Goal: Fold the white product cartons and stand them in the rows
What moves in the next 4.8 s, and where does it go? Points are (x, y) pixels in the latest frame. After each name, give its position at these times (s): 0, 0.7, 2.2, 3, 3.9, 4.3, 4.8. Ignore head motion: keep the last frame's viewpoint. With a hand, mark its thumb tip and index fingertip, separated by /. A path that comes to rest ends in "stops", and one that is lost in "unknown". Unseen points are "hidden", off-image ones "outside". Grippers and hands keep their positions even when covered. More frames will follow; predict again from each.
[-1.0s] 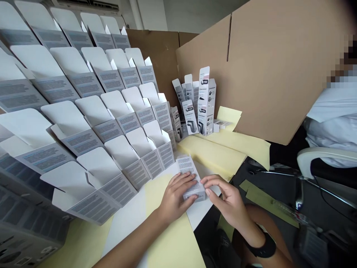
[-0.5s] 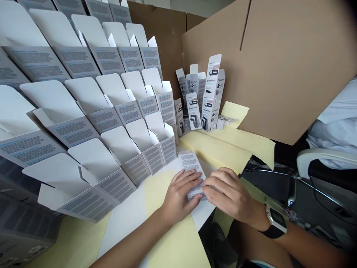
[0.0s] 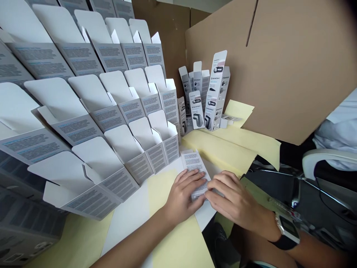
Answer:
left hand: (206, 196)/(208, 181) (206, 197)/(208, 183) (206, 196)/(204, 178) (207, 197)/(203, 181) (205, 198)/(205, 178) (207, 198)/(205, 178) (211, 203)/(208, 181)
right hand: (211, 192)/(210, 198) (202, 191)/(204, 197) (217, 195)/(206, 193) (218, 201)/(205, 192) (211, 212)/(198, 199) (218, 204)/(205, 196) (228, 189)/(218, 185)

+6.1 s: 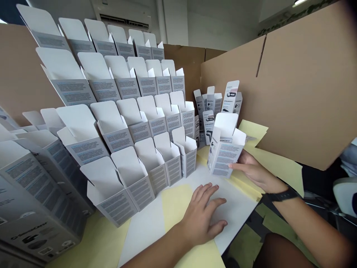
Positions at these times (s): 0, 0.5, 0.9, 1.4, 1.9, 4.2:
white product carton: (225, 151) (200, 152) (198, 149) (198, 149) (199, 150) hidden
left hand: (225, 225)/(225, 203) (225, 229)/(229, 207) (228, 234)/(230, 221) (228, 235)/(228, 223) (227, 233)/(228, 223) (181, 232)/(178, 202)
right hand: (228, 160)/(225, 147) (200, 151)/(196, 152) (196, 159)/(194, 151) (192, 164)/(202, 144) (195, 160)/(198, 147) unknown

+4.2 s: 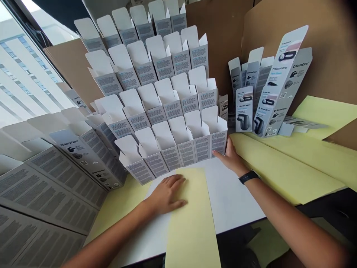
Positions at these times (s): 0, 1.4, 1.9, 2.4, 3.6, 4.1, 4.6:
yellow backing sheet: (190, 222) (184, 213) (181, 213) (183, 217) (194, 232) (195, 234) (191, 231)
left hand: (184, 203)/(186, 181) (180, 196)/(175, 167) (176, 179)/(180, 177) (178, 183)/(183, 186) (191, 206)/(185, 206) (186, 203)/(183, 205) (183, 195)/(181, 199)

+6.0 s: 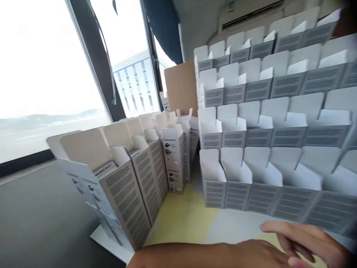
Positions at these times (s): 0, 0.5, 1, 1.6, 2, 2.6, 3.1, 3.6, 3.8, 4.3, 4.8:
white product carton: (142, 165) (142, 165) (148, 150) (285, 198) outside outside outside outside outside outside outside

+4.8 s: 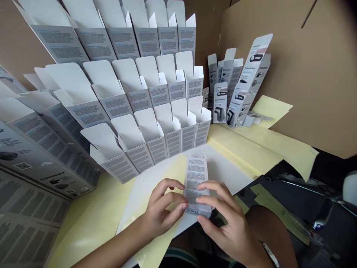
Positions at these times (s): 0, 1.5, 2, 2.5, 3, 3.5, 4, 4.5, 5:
left hand: (184, 203)/(186, 203) (195, 214)/(199, 196) (196, 215)/(199, 195) (196, 215)/(199, 196) (196, 213)/(199, 196) (196, 215)/(200, 196) (196, 219)/(200, 193) (197, 214)/(200, 194) (197, 214)/(200, 195)
right hand: (201, 211)/(198, 203) (207, 204)/(200, 205) (207, 206)/(201, 208) (204, 215)/(199, 209) (199, 207)/(195, 202) (198, 201)/(197, 206) (201, 204)/(198, 191) (208, 205)/(201, 196) (206, 206)/(202, 207)

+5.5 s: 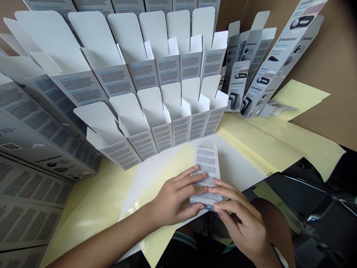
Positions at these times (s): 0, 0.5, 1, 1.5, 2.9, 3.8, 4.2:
right hand: (218, 205)/(215, 210) (216, 206)/(212, 202) (217, 205)/(211, 206) (218, 209)/(213, 211) (219, 208)/(213, 211) (219, 212)/(214, 216) (221, 212)/(216, 219)

